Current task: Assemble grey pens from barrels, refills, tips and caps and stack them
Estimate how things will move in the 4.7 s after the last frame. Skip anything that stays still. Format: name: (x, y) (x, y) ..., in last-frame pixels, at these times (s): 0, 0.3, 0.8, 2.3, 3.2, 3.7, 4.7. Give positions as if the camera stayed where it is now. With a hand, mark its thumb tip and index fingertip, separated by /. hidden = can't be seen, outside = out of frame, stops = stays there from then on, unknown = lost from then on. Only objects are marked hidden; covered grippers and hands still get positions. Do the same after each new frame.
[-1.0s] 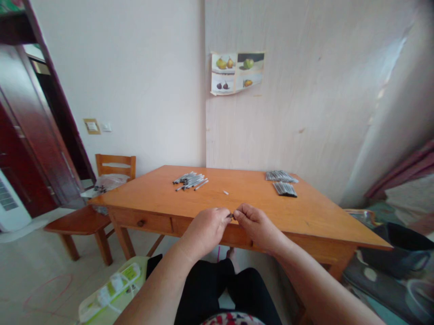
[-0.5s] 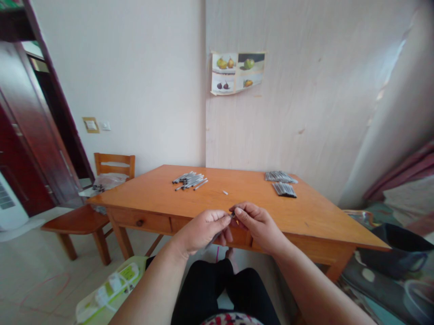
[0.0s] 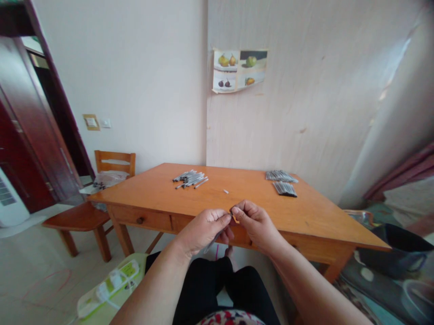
grey pen with black tip: (218, 232) hidden hidden (224, 221) (212, 188) (215, 182) (216, 182)
left hand: (233, 216)/(233, 230) (233, 217)/(232, 227) (234, 214)/(232, 225) (235, 210)/(232, 219) (212, 178)/(213, 180) (213, 175)/(214, 175) (211, 175)/(211, 175)
right hand: (235, 209)/(237, 218) (235, 209)/(238, 218) (236, 207)/(237, 216) (244, 194)/(238, 200) (237, 197)/(238, 201) (229, 192)/(230, 193) (228, 189)/(230, 195)

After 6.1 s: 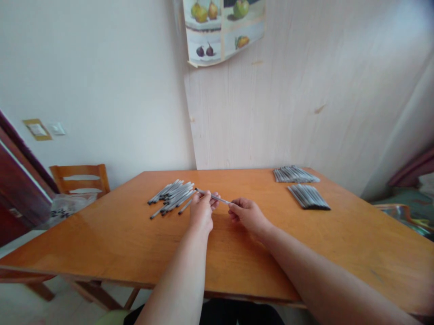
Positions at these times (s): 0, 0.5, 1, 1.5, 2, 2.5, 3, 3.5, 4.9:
grey pen with black tip: (214, 198) (214, 196) (216, 195) (214, 194) (222, 195) (227, 199) (232, 199) (229, 195) (322, 184)
left hand: (211, 190)/(208, 193) (212, 190)/(210, 194) (214, 190)/(212, 194) (214, 189)/(211, 191) (228, 196)/(228, 191) (230, 202)/(234, 198) (229, 202)/(232, 199) (219, 200)/(220, 188) (218, 197)/(212, 191)
right hand: (229, 204)/(231, 208) (230, 202)/(232, 206) (231, 202)/(233, 207) (230, 202)/(231, 206) (240, 193)/(240, 197) (240, 195)/(240, 198) (240, 200)/(240, 204) (243, 200)/(243, 203) (328, 188)/(326, 193)

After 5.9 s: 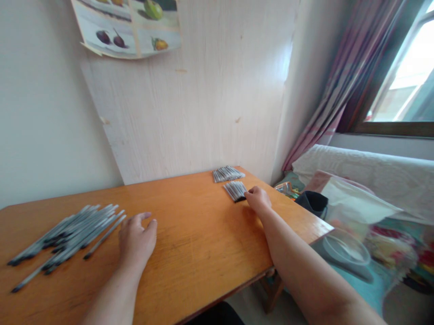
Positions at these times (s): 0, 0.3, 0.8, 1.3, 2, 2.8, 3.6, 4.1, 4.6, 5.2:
left hand: (152, 219)/(150, 215) (152, 219)/(149, 216) (152, 219)/(149, 216) (152, 219)/(149, 216) (151, 219)/(149, 216) outside outside outside unknown
right hand: (247, 194)/(248, 196) (246, 196)/(247, 198) (248, 195)/(249, 200) (248, 195)/(248, 201) (246, 193)/(246, 200) outside outside outside outside unknown

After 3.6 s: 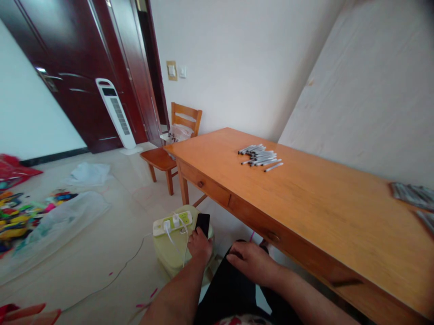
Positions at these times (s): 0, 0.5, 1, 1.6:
black smartphone: (202, 226) (202, 227) (208, 229) (221, 234)
right hand: (230, 258)/(233, 262) (219, 253)/(222, 256) (218, 234)/(213, 236) (230, 236)/(227, 239)

